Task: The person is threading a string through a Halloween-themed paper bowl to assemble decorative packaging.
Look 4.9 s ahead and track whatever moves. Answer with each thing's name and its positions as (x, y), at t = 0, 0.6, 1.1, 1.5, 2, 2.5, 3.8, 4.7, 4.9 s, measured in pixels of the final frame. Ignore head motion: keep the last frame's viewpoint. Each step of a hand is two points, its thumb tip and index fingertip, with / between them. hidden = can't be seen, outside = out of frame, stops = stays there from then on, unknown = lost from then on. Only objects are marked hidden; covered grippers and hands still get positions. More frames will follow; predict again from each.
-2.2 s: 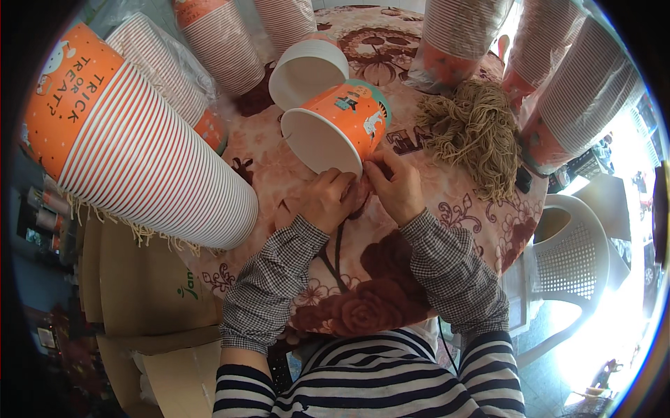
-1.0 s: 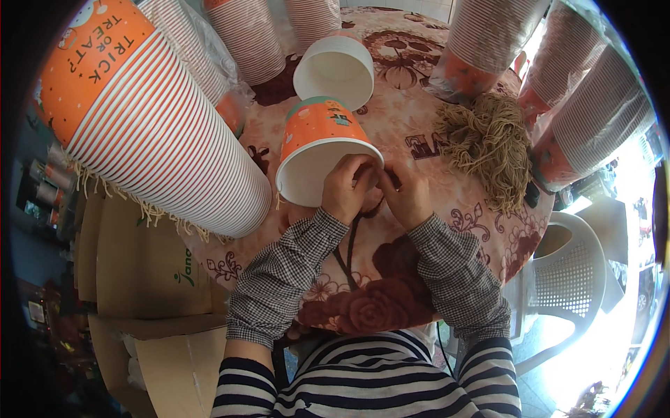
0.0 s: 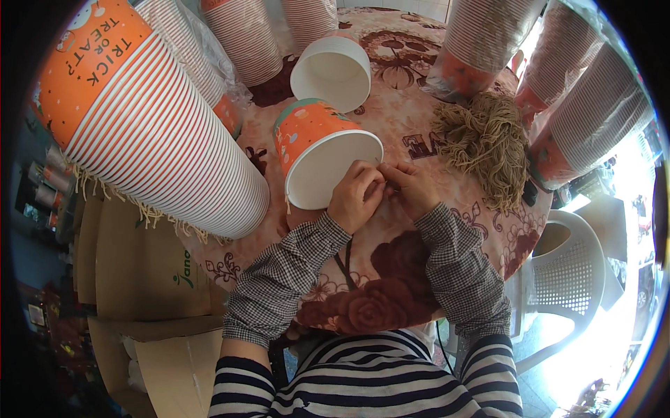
orange Halloween paper bowl: (327, 153) (349, 143) (325, 148) (321, 149) (318, 149) (323, 149) (322, 149) (317, 151) (316, 152)
piece of twine string: (380, 167) (393, 184) (376, 168) (373, 171) (370, 172) (372, 169) (374, 174) hidden hidden
left hand: (383, 186)/(381, 179) (388, 214)/(394, 213) (362, 166)/(365, 161) (368, 169)/(368, 162) (367, 167)/(367, 163) (367, 171)/(367, 168) (369, 176)/(372, 167) (372, 175)/(372, 167) (373, 174)/(376, 164)
right hand: (386, 165)/(381, 171) (408, 150)/(402, 145) (379, 172)/(377, 167) (375, 180)/(378, 169) (377, 183)/(374, 168) (378, 185)/(370, 166) (376, 186)/(373, 180) (375, 173)/(376, 179) (381, 169)/(381, 175)

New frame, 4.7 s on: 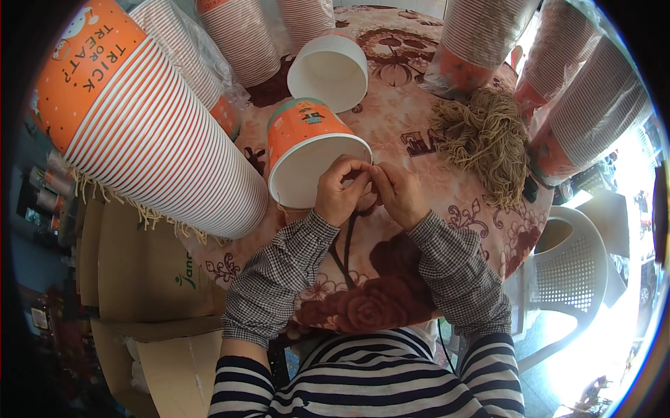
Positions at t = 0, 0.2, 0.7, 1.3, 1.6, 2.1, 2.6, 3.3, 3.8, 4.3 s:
orange Halloween paper bowl: (314, 150) (313, 152) (296, 137) (339, 198) (336, 192) (344, 195) (345, 238) (345, 235) (344, 235) (349, 236)
piece of twine string: hidden hidden hidden (392, 161) (382, 171) (349, 166) (345, 200) (354, 190) (377, 190) (385, 194)
left hand: (370, 173)/(369, 165) (370, 172)/(373, 163) (371, 154)/(377, 143) (389, 162)/(387, 149) (365, 119)/(358, 116) (326, 130)/(322, 129) (323, 161)/(329, 166) (315, 152)/(323, 151) (306, 143)/(318, 143) (311, 154)/(321, 150)
right hand: (373, 172)/(373, 177) (378, 167)/(379, 173) (383, 160)/(380, 168) (416, 146)/(398, 164) (411, 146)/(399, 149) (408, 142)/(393, 145) (372, 162)/(369, 158) (335, 156)/(337, 151) (348, 140)/(345, 142) (345, 135)/(340, 131)

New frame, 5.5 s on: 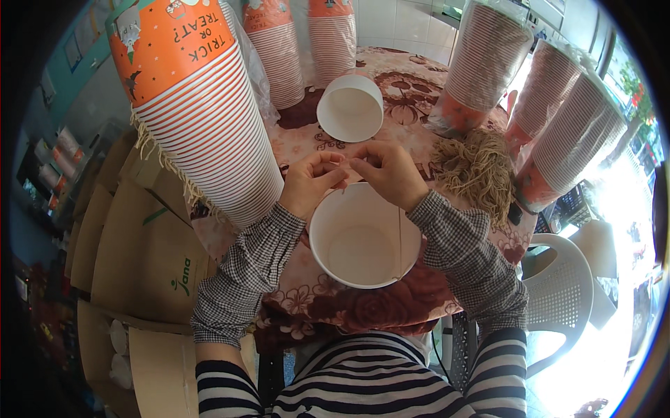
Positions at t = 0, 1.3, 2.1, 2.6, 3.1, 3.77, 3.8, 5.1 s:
orange Halloween paper bowl: (364, 235) (361, 234) (376, 191) (380, 190) (381, 183) (370, 167) (372, 167) (379, 192)
piece of twine string: (399, 214) (391, 204) (362, 167) (369, 171) (377, 173) (367, 154) (368, 154) (386, 125)
left hand: (345, 169)/(341, 158) (339, 178)/(344, 173) (344, 189)/(348, 190) (348, 187)/(349, 186) (349, 186)/(351, 184) (369, 168)/(370, 171) (370, 166)/(371, 169) (371, 118)/(379, 128)
right hand: (354, 164)/(357, 161) (344, 154)/(347, 155) (383, 114)/(381, 109) outside (383, 228)/(384, 211) (384, 174)/(379, 164) (386, 172)/(381, 163) (406, 124)/(403, 109)

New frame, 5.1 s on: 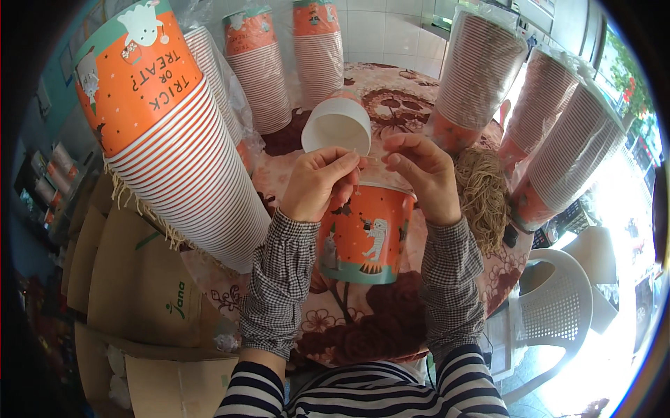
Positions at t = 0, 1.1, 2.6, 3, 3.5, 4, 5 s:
orange Halloween paper bowl: (365, 232) (358, 224) (364, 215) (357, 210) (363, 216) stops
left hand: (356, 152)/(365, 163) (361, 154)/(369, 163) (356, 150)/(362, 144) (351, 154)/(356, 148) (366, 167)/(367, 156) (358, 160)/(360, 155) (361, 162)/(363, 155)
right hand: (394, 158)/(391, 141) (381, 154)/(382, 154) (381, 155)/(387, 153) (368, 170)/(372, 165) (375, 162)/(375, 161) (372, 163)/(366, 159) (371, 169)/(370, 164)

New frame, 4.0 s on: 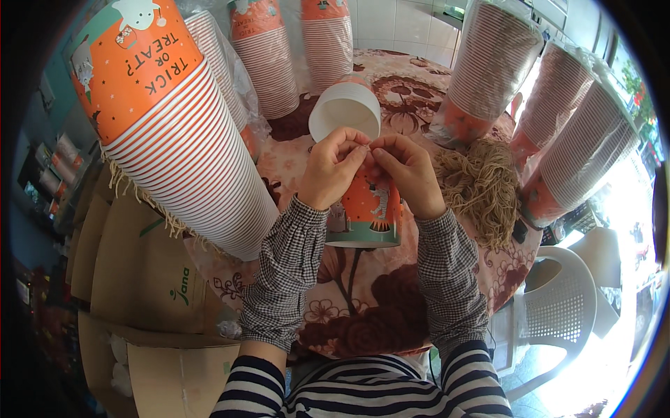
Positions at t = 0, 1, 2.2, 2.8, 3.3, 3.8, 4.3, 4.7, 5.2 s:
left hand: (365, 147)/(367, 142) (369, 149)/(371, 142) (370, 155)/(368, 147) (367, 150)/(368, 150) (366, 149)/(369, 149) (370, 158)/(370, 152) (363, 151)/(360, 147) (362, 152)/(360, 149) (373, 160)/(368, 158)
right hand: (379, 151)/(373, 147) (379, 156)/(378, 151) (383, 153)/(382, 152) (379, 156)/(377, 150) (378, 156)/(377, 151) (384, 154)/(384, 152) (386, 157)/(390, 155) (392, 150)/(392, 150) (393, 148)/(391, 148)

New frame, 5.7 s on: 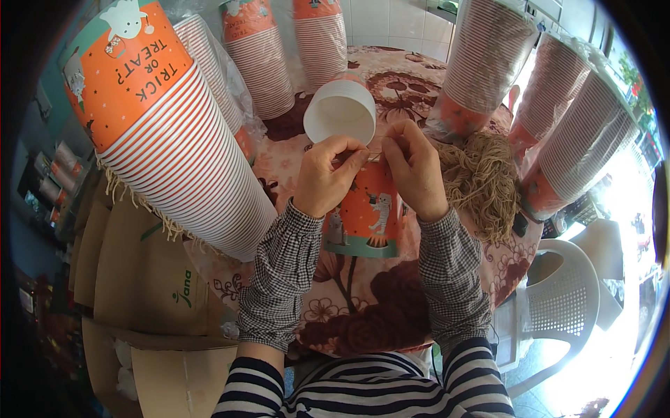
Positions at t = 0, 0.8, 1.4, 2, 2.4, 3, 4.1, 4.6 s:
orange Halloween paper bowl: (365, 209) (366, 226) (397, 214) (370, 199) (371, 205) (373, 209) (371, 210) (375, 176)
piece of twine string: (375, 153) (378, 152) (424, 155) (384, 151) (379, 155) (379, 158) (372, 158) (390, 139)
left hand: (370, 154)/(366, 150) (372, 159)/(373, 150) (372, 167)/(371, 164) (369, 158)/(367, 151) (368, 163)/(371, 152) (376, 165)/(376, 152) (367, 167)/(364, 157) (360, 161)/(358, 151)
right hand: (390, 141)/(390, 140) (390, 153)/(389, 140) (458, 122)/(457, 112) (408, 161)/(406, 144) (389, 158)/(390, 146) (389, 160)/(391, 151) (383, 155)/(388, 152) (405, 137)/(409, 133)

